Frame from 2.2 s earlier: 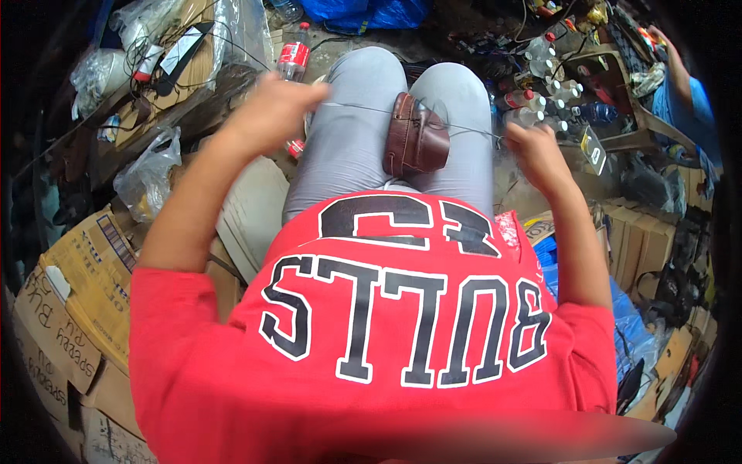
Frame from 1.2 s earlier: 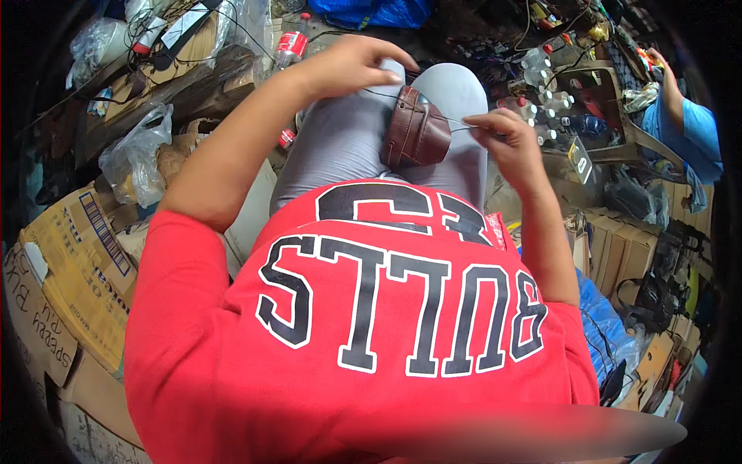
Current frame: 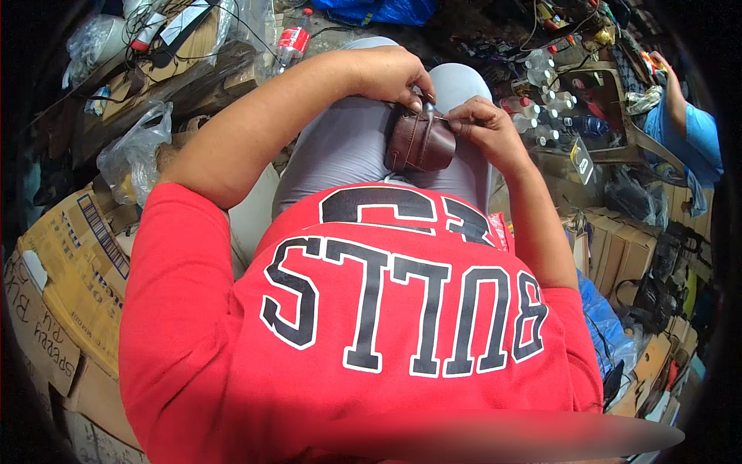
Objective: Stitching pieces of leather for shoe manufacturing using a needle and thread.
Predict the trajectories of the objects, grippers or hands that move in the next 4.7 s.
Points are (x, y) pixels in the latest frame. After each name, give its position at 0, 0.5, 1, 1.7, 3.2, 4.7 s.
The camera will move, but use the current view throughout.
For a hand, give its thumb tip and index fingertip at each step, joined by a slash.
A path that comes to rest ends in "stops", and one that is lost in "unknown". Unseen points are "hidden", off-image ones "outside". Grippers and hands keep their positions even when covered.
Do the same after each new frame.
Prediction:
dark stitching thread: (438, 114) (439, 115) (439, 115) (431, 117) (441, 117) (376, 74)
left hand: (414, 111)/(428, 98) (412, 122)/(421, 106) (383, 100)/(416, 95) (394, 110)/(405, 108) (394, 109)/(413, 110) (398, 120)/(403, 111)
right hand: (450, 128)/(447, 118) (446, 132)/(445, 124) (453, 145)/(441, 131) (466, 133)/(441, 121) (459, 115)/(453, 102) (443, 131)/(442, 118)

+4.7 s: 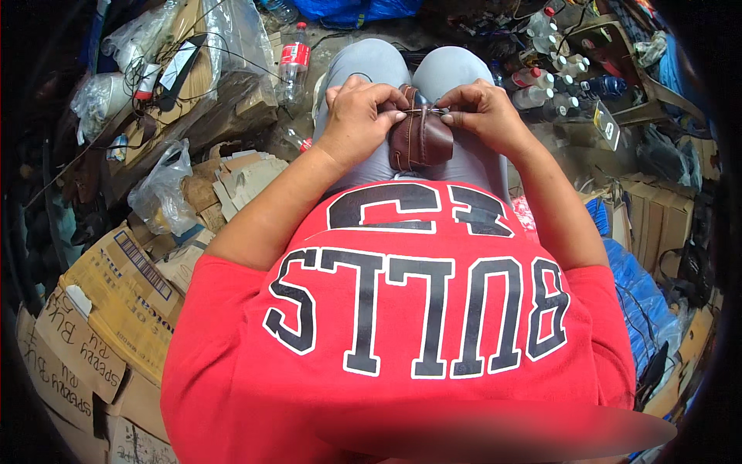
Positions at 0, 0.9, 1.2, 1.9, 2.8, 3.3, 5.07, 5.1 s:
dark stitching thread: (366, 77) (379, 70) (384, 68) (407, 73) (462, 107) (456, 109) (435, 79) (435, 79)
left hand: (398, 117)/(401, 107) (399, 105)/(401, 100) (392, 108)/(397, 100) (398, 108)/(410, 106) (252, 47)/(256, 56) (323, 53)/(321, 31) (402, 98)/(412, 96) (405, 96)/(414, 95)
right hand: (446, 119)/(443, 106) (442, 113)/(452, 107) (451, 112)/(452, 105) (453, 114)/(442, 110) (568, 71)/(561, 81) (563, 58)/(557, 48) (441, 124)/(443, 115) (441, 123)/(442, 114)

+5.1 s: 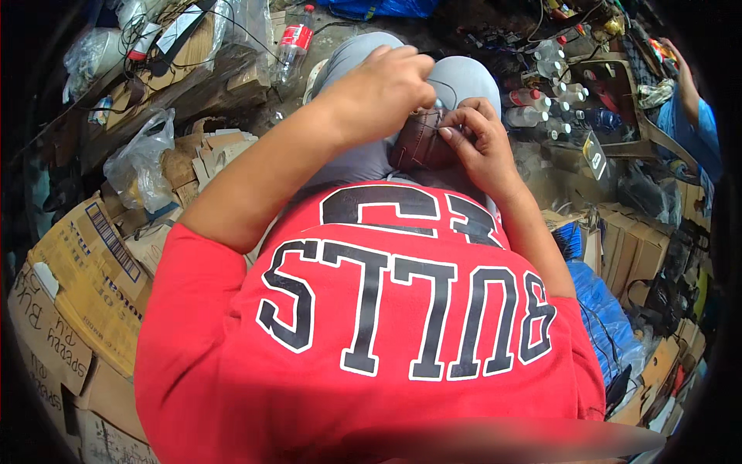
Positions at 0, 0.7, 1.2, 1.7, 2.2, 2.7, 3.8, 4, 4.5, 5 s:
brown leather shoe upper: (422, 139) (426, 140) (430, 162) (433, 149) (409, 122) (422, 121) (420, 121) (417, 125) (421, 124) (415, 115)
dark stitching thread: (446, 87) (456, 99) (388, 74) (383, 61) (431, 78) (448, 84) (443, 85) (440, 92) (443, 78) (463, 144)
left hand: (413, 99)/(423, 99) (425, 104)/(431, 107) (440, 150)/(443, 149) (431, 136)/(456, 131) (380, 99)/(405, 83) (412, 67)/(405, 57) (391, 108)/(389, 95) (398, 97)/(392, 90) (412, 102)/(426, 110) (404, 89)/(414, 93)
right hand: (443, 132)/(446, 123) (461, 126)/(467, 118) (465, 135)/(472, 123) (445, 124)/(440, 121) (421, 115)/(426, 114) (448, 137)/(457, 118) (459, 123)/(457, 117) (449, 125)/(446, 120) (460, 131)/(452, 130) (500, 167)/(497, 163)

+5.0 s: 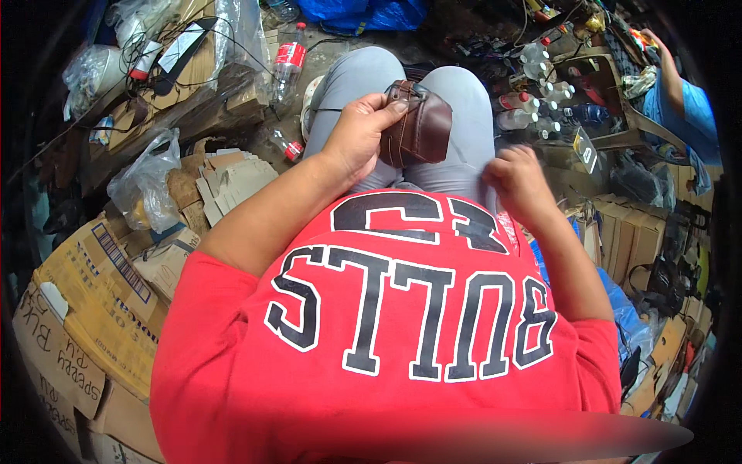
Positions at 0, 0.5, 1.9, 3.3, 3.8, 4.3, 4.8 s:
dark stitching thread: (461, 151) (477, 117) (479, 111) (477, 100) (369, 90) (473, 92) (469, 91)
left hand: (405, 103)/(414, 106) (329, 45)/(344, 65) (402, 96)/(412, 91) (400, 92)/(412, 92) (373, 71)/(382, 69) (384, 87)/(397, 85) (394, 91)/(401, 92)
right hand: (497, 170)/(495, 166) (551, 93)/(536, 98) (451, 127)/(456, 136) (447, 135)/(448, 122) (427, 127)/(450, 115) (431, 128)/(451, 115) (439, 132)/(457, 124)

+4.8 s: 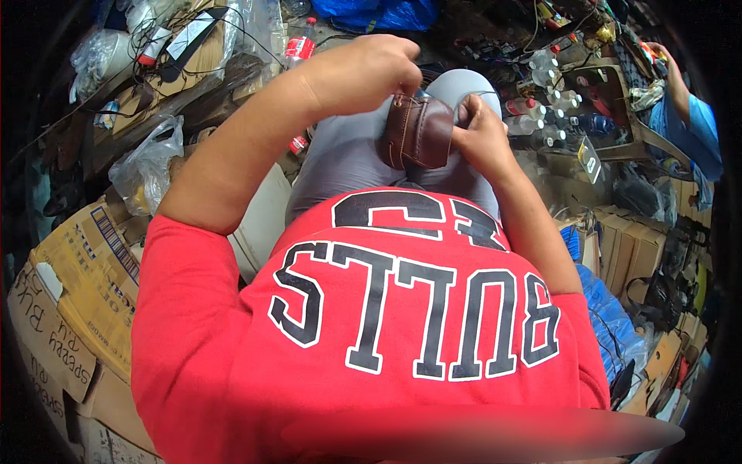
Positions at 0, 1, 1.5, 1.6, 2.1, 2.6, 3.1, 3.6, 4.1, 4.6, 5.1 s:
brown leather shoe upper: (417, 131) (445, 127) (453, 130) (453, 130) (455, 133) (473, 142) (454, 152) stops
dark stitching thread: (477, 93) (477, 101) (480, 103) (480, 103) (483, 121) (503, 133) (501, 116) (510, 140) (504, 132) stops
metal sewing needle: hidden hidden hidden hidden hidden hidden hidden (608, 152) (579, 99) (576, 90) (563, 130)
left hand: (401, 89)/(408, 90) (432, 151)/(442, 94) (437, 165)/(441, 102) (437, 166)/(440, 103) (436, 164)/(439, 104) (448, 159)/(434, 111) (623, 130)/(604, 128) (539, 129)/(524, 122) (577, 77)/(580, 82) (575, 68)/(577, 68) (534, 104)/(530, 103)
right hand: (444, 132)/(463, 125) (457, 132)/(459, 124) (459, 141)/(447, 135) (457, 138)/(446, 137) (552, 146)/(545, 143) (609, 128)/(600, 129) (536, 134)/(527, 121) (579, 157)/(569, 145) (578, 104)/(578, 94) (573, 106)/(577, 94) (575, 128)/(573, 121)

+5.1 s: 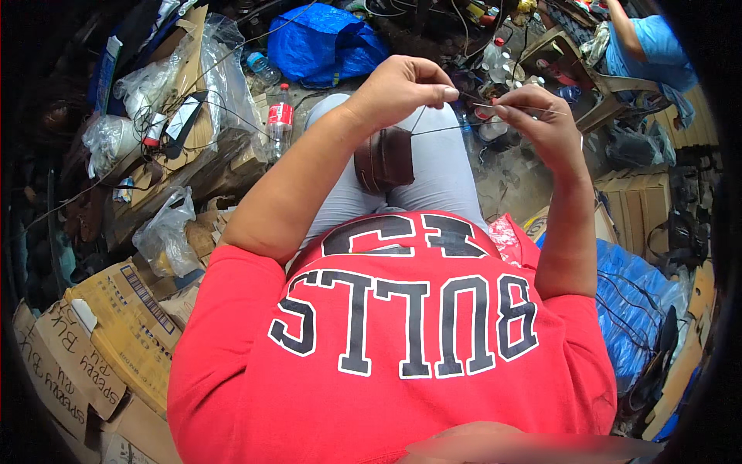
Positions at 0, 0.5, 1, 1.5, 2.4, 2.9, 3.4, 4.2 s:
brown leather shoe upper: (385, 160) (385, 160) (351, 140) (366, 140) stops
dark stitching thread: (445, 128) (427, 117) (240, 122) (207, 123) (385, 123) (238, 126) (224, 120) (360, 99)
metal sewing needle: (496, 107) (427, 123) (371, 141) (391, 117) (452, 53) hidden hidden hidden
left hand: (459, 96)/(459, 96) (371, 20)/(389, 26) (195, 28)/(200, 39) outside (374, 3)/(398, 10) (189, 31)/(194, 46) (169, 38)/(183, 28) (271, 64)/(291, 69)
right hand: (505, 99)/(502, 95) (509, 96)/(494, 88) (395, 141)/(403, 146) (400, 56)/(378, 35) (415, 28)/(400, 8) (404, 113)/(395, 128) (389, 104)/(378, 91) (510, 44)/(495, 41)

